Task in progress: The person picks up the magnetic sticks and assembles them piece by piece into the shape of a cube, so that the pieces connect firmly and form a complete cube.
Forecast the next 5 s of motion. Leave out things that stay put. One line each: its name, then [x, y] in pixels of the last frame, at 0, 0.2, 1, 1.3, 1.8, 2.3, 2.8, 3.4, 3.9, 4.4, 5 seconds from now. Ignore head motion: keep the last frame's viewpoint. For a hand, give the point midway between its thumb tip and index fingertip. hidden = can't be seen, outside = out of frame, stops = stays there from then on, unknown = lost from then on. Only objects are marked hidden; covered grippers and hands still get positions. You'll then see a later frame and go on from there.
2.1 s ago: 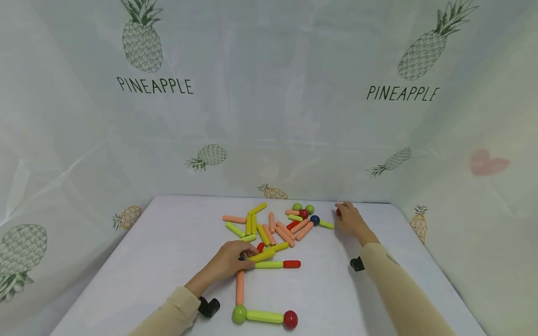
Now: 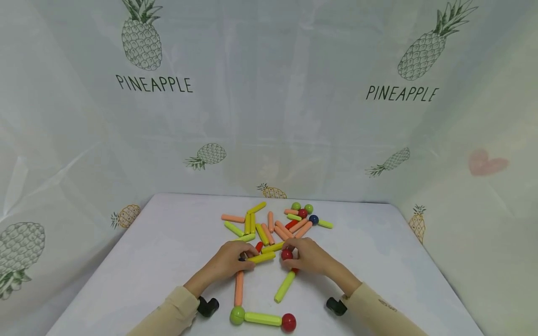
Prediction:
long lime magnetic stick: [285, 287] [285, 287] [285, 287] [285, 287] [285, 287] [284, 285] [296, 267] [304, 252] [298, 267] [291, 274] [286, 278]
short red magnetic stick: [295, 270] [295, 270] [295, 270] [295, 270] [295, 270] [300, 271] [310, 259] [319, 249] [318, 243] stops
right hand: [283, 262] [280, 259] [282, 261] [291, 256] [302, 254] [292, 282] [305, 271] [314, 257] [307, 275] [297, 287] [289, 291]

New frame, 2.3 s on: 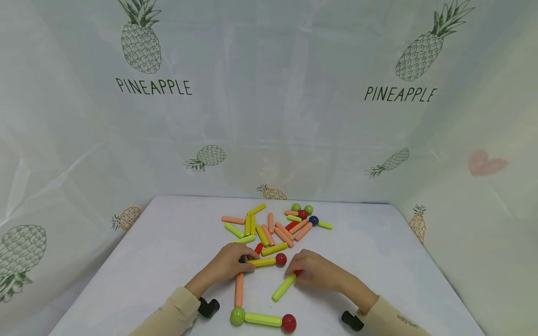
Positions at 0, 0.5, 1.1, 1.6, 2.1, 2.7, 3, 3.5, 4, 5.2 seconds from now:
magnetic stick and ball frame: [258, 292] [258, 292] [258, 292] [258, 292] [259, 292] [259, 292] [260, 293] [261, 295] [265, 290] [271, 289]
red magnetic ball: [281, 259] [281, 259] [280, 259] [280, 259] [279, 260] [278, 261] [278, 265] [280, 271] [278, 264] [271, 257]
long lime magnetic stick: [284, 287] [295, 268] [304, 253] [297, 268] [291, 276] [286, 279] [286, 285] [283, 295] [286, 285] [287, 272]
short red magnetic stick: [298, 272] [308, 261] [319, 250] [318, 244] stops
right hand: [292, 284] [305, 272] [314, 258] [307, 276] [296, 289] [289, 292] [288, 298] [288, 309] [290, 298] [293, 277]

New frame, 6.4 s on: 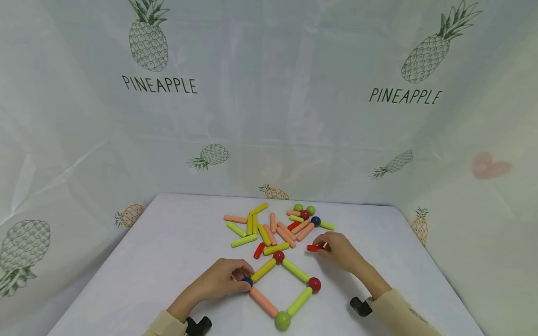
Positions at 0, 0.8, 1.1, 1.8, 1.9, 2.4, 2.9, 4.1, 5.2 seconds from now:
red magnetic ball: [278, 257] [287, 254] stops
short red magnetic stick: [314, 248] [276, 278] stops
long pink magnetic stick: [305, 231] [305, 231] [305, 231] [305, 231] [305, 231] [305, 231] [305, 231] [306, 236] [305, 255]
left hand: [253, 286] [257, 285] [258, 285] [260, 285] [260, 285] [264, 283] [270, 284] stops
right hand: [316, 254] [278, 283] [271, 286] [270, 286] [270, 286] [273, 285] [275, 285] [308, 238] [307, 262]

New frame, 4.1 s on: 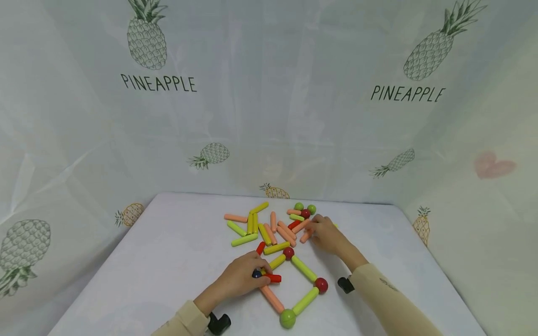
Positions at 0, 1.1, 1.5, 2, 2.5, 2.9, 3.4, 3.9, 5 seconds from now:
magnetic stick and ball frame: [288, 283] [288, 284] [288, 283] [288, 283] [289, 284] [290, 284] [291, 284] [290, 283] [287, 265]
red magnetic ball: [288, 253] [288, 253] [288, 252] [288, 252] [288, 253] [291, 253] [292, 252] [297, 254] [305, 245]
short red magnetic stick: [273, 278] [273, 278] [273, 278] [273, 278] [273, 278] [275, 280] [277, 280] [275, 275] [277, 254]
long pink magnetic stick: [307, 235] [305, 255] [295, 277] [294, 279] [294, 281] [297, 283] [298, 284] [298, 286] [293, 269]
left hand: [273, 284] [273, 283] [272, 283] [272, 283] [273, 283] [275, 282] [273, 281] [266, 273] [271, 247]
right hand: [309, 237] [308, 262] [298, 283] [297, 287] [300, 288] [302, 289] [306, 289] [313, 295] [307, 288]

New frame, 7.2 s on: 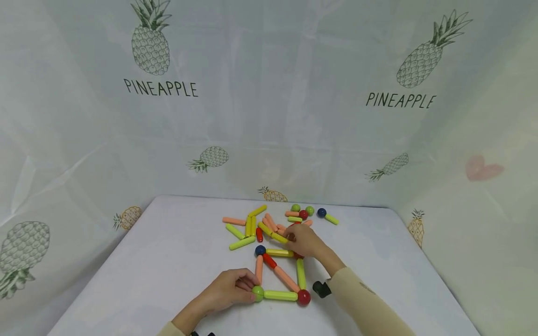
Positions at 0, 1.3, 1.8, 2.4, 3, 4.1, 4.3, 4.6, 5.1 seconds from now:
long yellow magnetic stick: [282, 239] [285, 258] [274, 276] [266, 279] stops
right hand: [285, 245] [286, 265] [275, 281] [269, 286] [269, 287] [295, 260] [312, 237] [326, 216] [325, 216]

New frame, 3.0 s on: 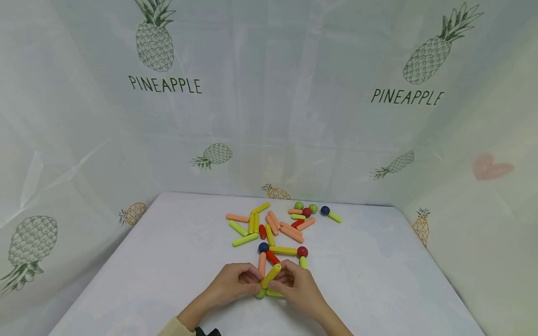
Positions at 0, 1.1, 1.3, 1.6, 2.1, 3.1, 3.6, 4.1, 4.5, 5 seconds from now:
blue magnetic ball: [324, 211] [324, 211] [324, 211] [325, 211] [325, 211] [324, 216] [324, 217] [321, 215] [318, 210] [292, 240]
short lime magnetic stick: [335, 217] [335, 217] [335, 217] [333, 214] hidden hidden hidden hidden hidden [335, 230]
right hand: [271, 283] [298, 257] [315, 234] [329, 214] [328, 214] [327, 219] [327, 220] [325, 219] [319, 214] [293, 244]

